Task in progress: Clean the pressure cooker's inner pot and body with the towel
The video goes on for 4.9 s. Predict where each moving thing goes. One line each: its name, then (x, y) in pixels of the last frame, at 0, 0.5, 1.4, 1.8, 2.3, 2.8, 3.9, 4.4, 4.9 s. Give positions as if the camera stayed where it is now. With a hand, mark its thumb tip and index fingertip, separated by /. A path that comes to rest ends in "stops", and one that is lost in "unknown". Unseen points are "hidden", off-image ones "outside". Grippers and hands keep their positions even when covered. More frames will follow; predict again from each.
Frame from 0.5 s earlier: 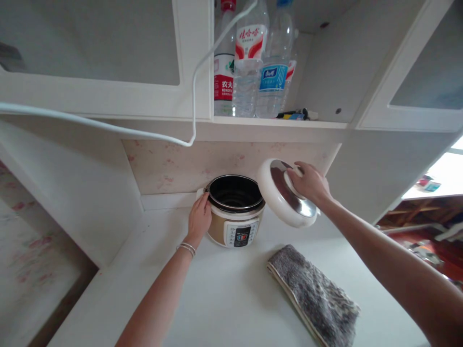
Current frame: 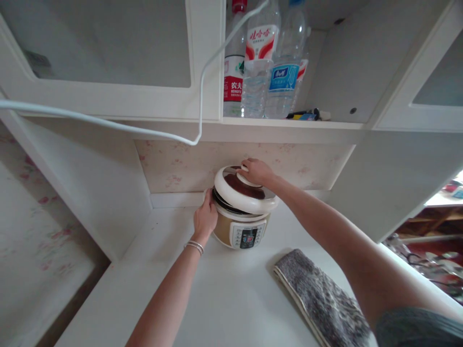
gray patterned towel: (322, 301) (322, 301) (322, 301) (322, 301) (322, 301) (322, 301) (322, 301) (325, 276) (313, 214)
right hand: (238, 170)/(243, 167) (230, 177)/(233, 173) (230, 179)/(232, 175) (230, 177)/(233, 174) (230, 179)/(231, 175) (230, 178)/(233, 174) (280, 236)/(276, 234) (310, 283)/(306, 263) (314, 206)/(314, 199)

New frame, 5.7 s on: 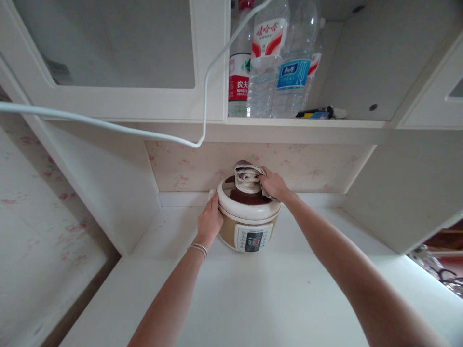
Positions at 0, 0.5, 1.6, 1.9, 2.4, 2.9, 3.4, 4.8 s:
gray patterned towel: (252, 180) (249, 198) (212, 172) (248, 178) (237, 184) (273, 197) (267, 213) (273, 250)
left hand: (217, 208)/(218, 193) (216, 208)/(211, 190) (211, 173)/(210, 163) (247, 175)/(249, 167) (236, 188)/(235, 181) (279, 209)/(280, 196) (268, 229)/(278, 218) (277, 261)/(282, 257)
right hand: (260, 175)/(258, 171) (243, 216)/(239, 199) (289, 295)/(286, 291) (284, 289)/(280, 289) (285, 290)/(279, 291) (283, 290)/(277, 293) (283, 292)/(277, 296) (286, 298)/(279, 299)

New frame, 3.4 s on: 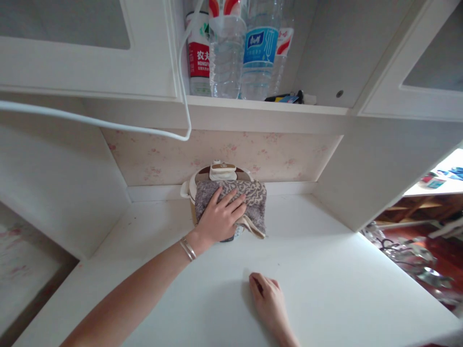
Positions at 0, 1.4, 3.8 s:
gray patterned towel: (233, 204) (243, 238) (326, 290)
gold and white pressure cooker body: (221, 221) (221, 221) (243, 220)
left hand: (238, 220)/(248, 208) (249, 249)/(254, 244) (211, 204)/(215, 201)
right hand: (253, 278)/(248, 282) (255, 283)/(249, 284) (352, 309)/(358, 306)

